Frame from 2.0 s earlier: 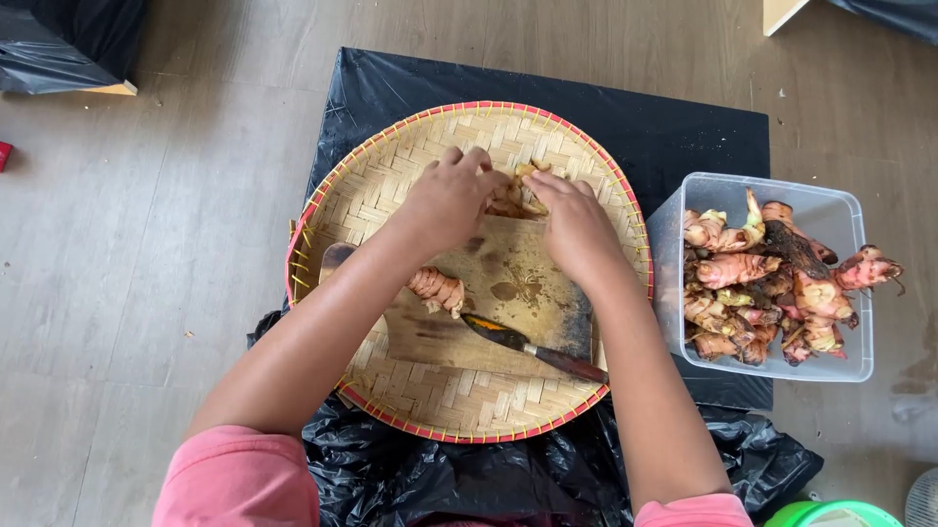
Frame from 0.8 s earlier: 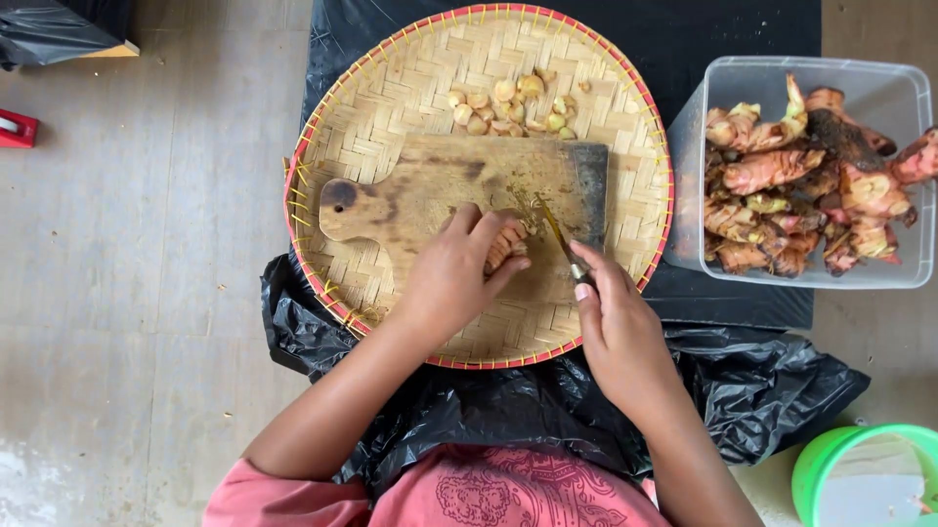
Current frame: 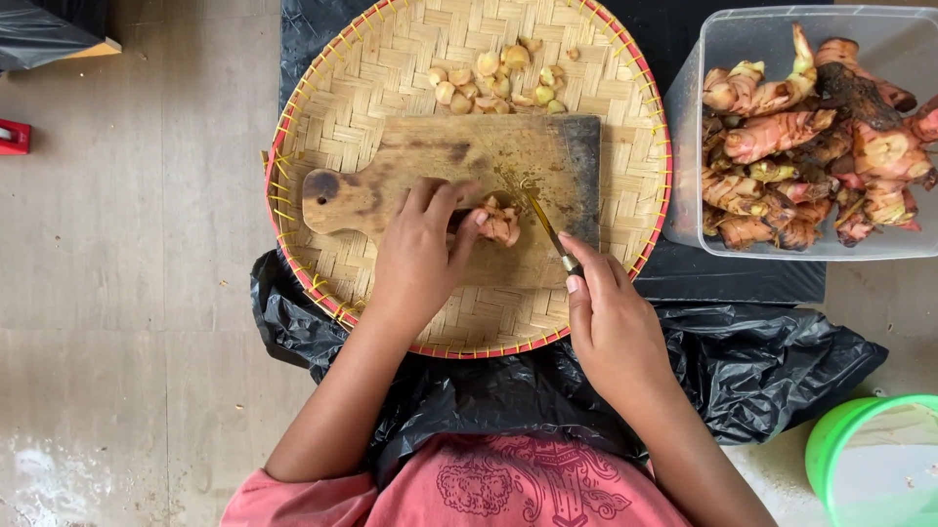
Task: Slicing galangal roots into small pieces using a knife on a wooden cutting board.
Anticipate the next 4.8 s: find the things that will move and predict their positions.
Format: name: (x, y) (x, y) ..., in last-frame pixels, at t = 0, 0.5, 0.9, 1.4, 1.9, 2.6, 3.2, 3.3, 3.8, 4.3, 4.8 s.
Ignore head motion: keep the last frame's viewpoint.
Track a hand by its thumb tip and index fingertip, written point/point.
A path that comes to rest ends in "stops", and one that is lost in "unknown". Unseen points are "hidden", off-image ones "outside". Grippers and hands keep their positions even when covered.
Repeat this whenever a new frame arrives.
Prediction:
small knife with dark handle: (561, 250) (561, 249) (557, 251) (534, 214) (544, 231) (554, 249) (529, 219) (532, 223) (546, 250) (551, 253) (532, 219)
pink galangal root piece: (495, 222) (505, 226) (511, 231) stops
left hand: (479, 215)/(472, 192) (498, 251)/(500, 207) (501, 247)/(512, 218) (510, 244)/(514, 218) (500, 239)/(512, 212) (498, 239)/(513, 216) (504, 241)/(517, 216) (503, 242)/(515, 213) (504, 245)/(512, 216) (508, 244)/(517, 217) (511, 247)/(512, 216)
right hand: (577, 282)/(561, 236) (576, 278)/(559, 235) (575, 288)/(562, 243) (551, 264)/(538, 212) (565, 286)/(552, 229) (577, 302)/(565, 244) (545, 263)/(535, 210) (552, 276)/(539, 223) (564, 309)/(555, 252) (571, 312)/(561, 252) (547, 283)/(539, 225)

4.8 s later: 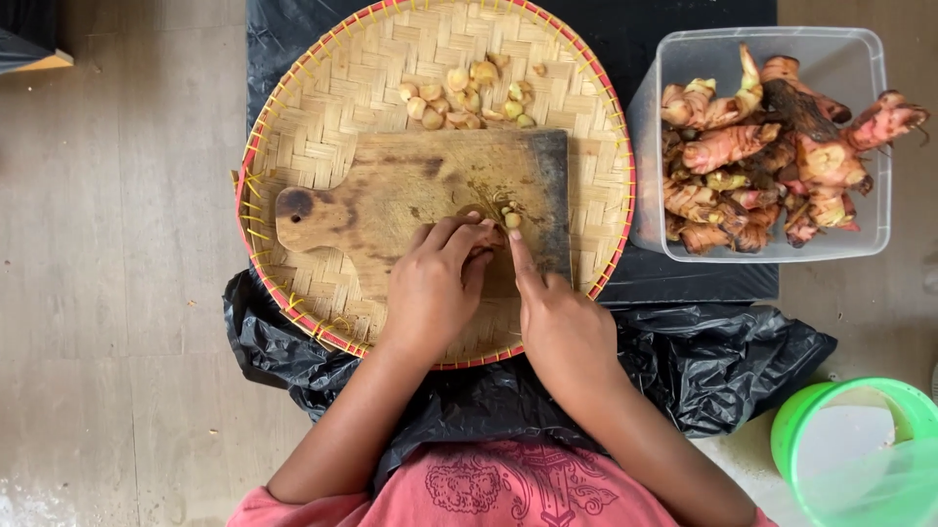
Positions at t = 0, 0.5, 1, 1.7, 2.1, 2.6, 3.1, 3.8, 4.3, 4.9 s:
small knife with dark handle: (507, 231) (528, 260) (516, 246) (498, 219) (514, 245) (510, 231) (516, 243) (537, 287) (546, 286) (519, 253)
right hand: (524, 292)/(514, 237) (545, 308)/(535, 255) (541, 312)/(523, 250) (521, 282)/(507, 220) (533, 309)/(521, 254) (516, 270)/(527, 250) (521, 275)/(532, 253) (558, 331)/(560, 317) (562, 323)/(568, 301) (532, 289)/(537, 263)

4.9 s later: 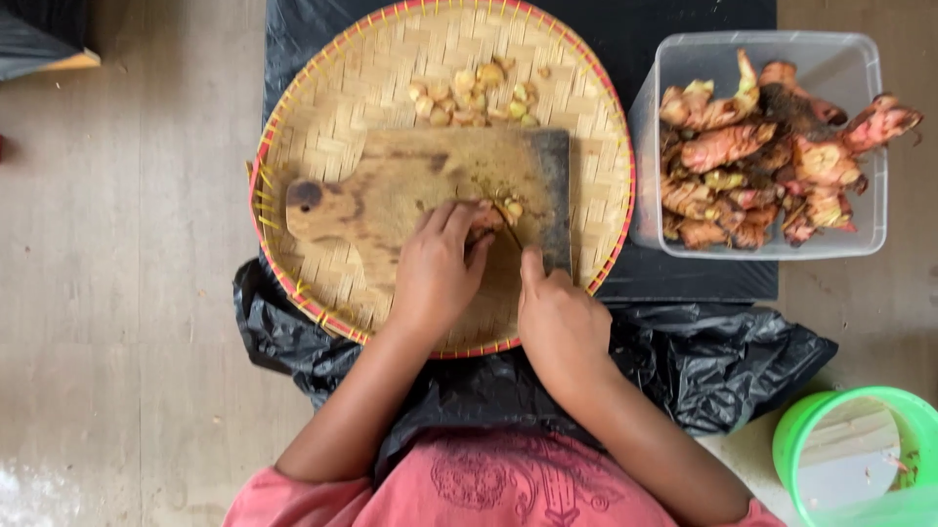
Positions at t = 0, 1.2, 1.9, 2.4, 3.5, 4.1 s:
pink galangal root piece: (488, 220) (485, 227) (483, 223) (503, 232) (496, 235) (487, 223)
left hand: (488, 240)/(484, 212) (476, 246)/(484, 216) (477, 242)/(482, 213) (493, 245)/(507, 218) (493, 257)/(500, 222) (481, 245)/(484, 215)
right hand: (531, 280)/(536, 255) (527, 286)/(534, 262) (514, 275)/(527, 258) (535, 290)/(546, 271) (526, 294)/(538, 262) (514, 290)/(517, 246)

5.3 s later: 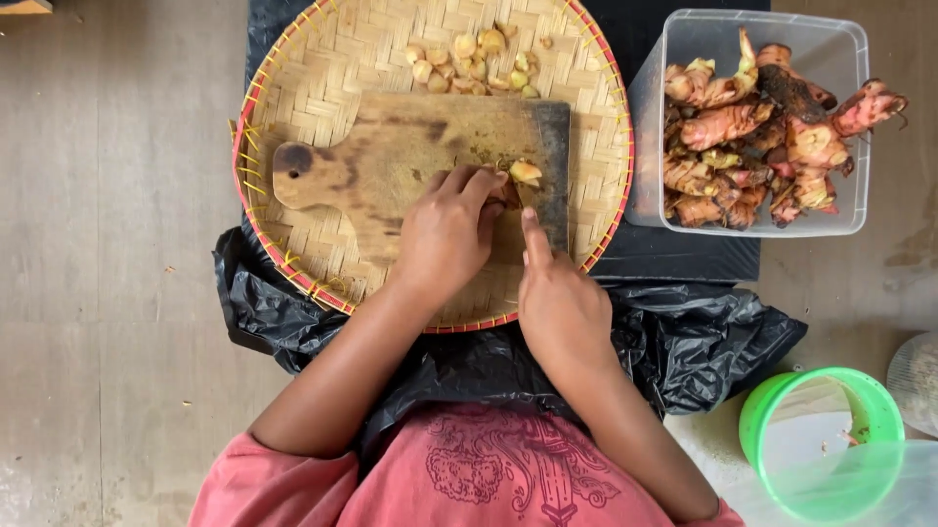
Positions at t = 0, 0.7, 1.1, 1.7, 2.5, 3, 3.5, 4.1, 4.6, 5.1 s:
small knife with dark handle: (522, 209) (539, 233) (534, 212) (531, 210) (525, 212) (519, 198) (531, 222) (523, 216) (516, 194) (517, 204)
right hand: (532, 263)/(530, 219) (557, 285)/(551, 242) (553, 255)/(541, 220) (544, 257)/(535, 218) (532, 265)/(526, 223) (525, 252)/(522, 210) (545, 274)/(538, 231) (538, 270)/(529, 226) (525, 237)/(516, 200) (530, 253)/(523, 212)

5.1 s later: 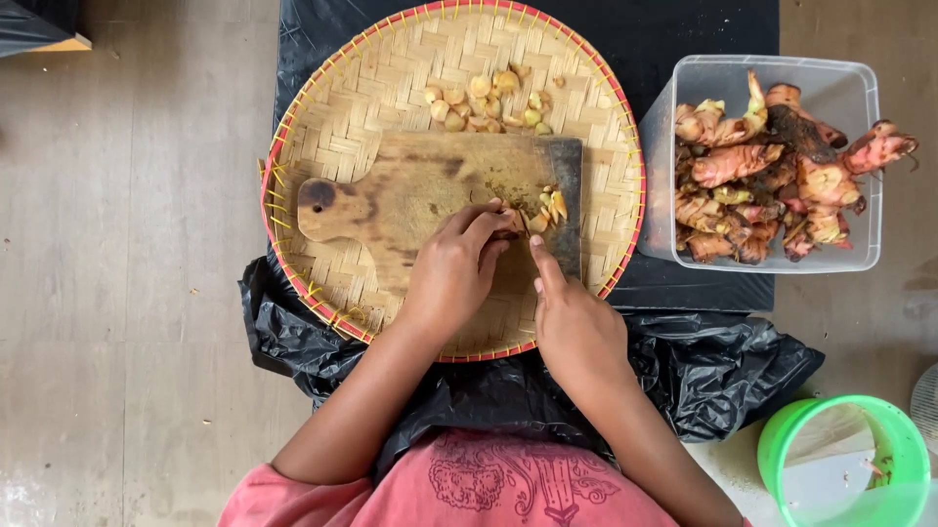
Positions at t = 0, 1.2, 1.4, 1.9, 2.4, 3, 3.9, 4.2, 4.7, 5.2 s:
small knife with dark handle: (531, 239) (542, 262) (548, 269) (544, 267) (545, 265) (536, 251) (570, 259) (544, 268) (539, 266) (553, 263)
left hand: (504, 245)/(510, 221) (502, 249)/(510, 219) (499, 254)/(506, 218) (510, 255)/(508, 209) (511, 259)/(519, 235) (512, 261)/(508, 241) (500, 247)/(500, 203) (511, 258)/(516, 214) (504, 253)/(512, 225) (506, 252)/(515, 225)
right hand: (543, 287)/(536, 246) (559, 311)/(550, 267) (565, 304)/(551, 263) (557, 312)/(549, 265) (552, 303)/(544, 257) (547, 306)/(542, 260) (578, 294)/(571, 250) (550, 302)/(551, 255) (540, 304)/(548, 278) (558, 296)/(564, 277)

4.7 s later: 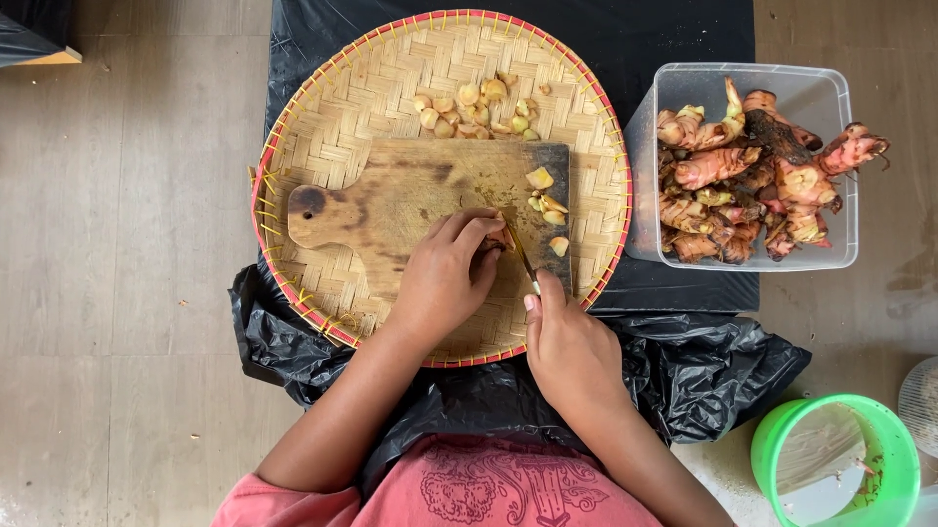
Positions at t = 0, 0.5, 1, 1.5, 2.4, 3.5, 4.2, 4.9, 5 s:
small knife with dark handle: (529, 268) (543, 264) (527, 260) (522, 257) (526, 258) (540, 264) (510, 222) (522, 251) (530, 269)
right hand: (531, 305)/(539, 279) (548, 297)/(554, 278) (529, 291)/(538, 270) (528, 290)/(537, 267) (531, 294)/(543, 277) (545, 293)/(552, 275) (517, 269)/(524, 249) (522, 282)/(533, 275) (534, 306)/(546, 296)

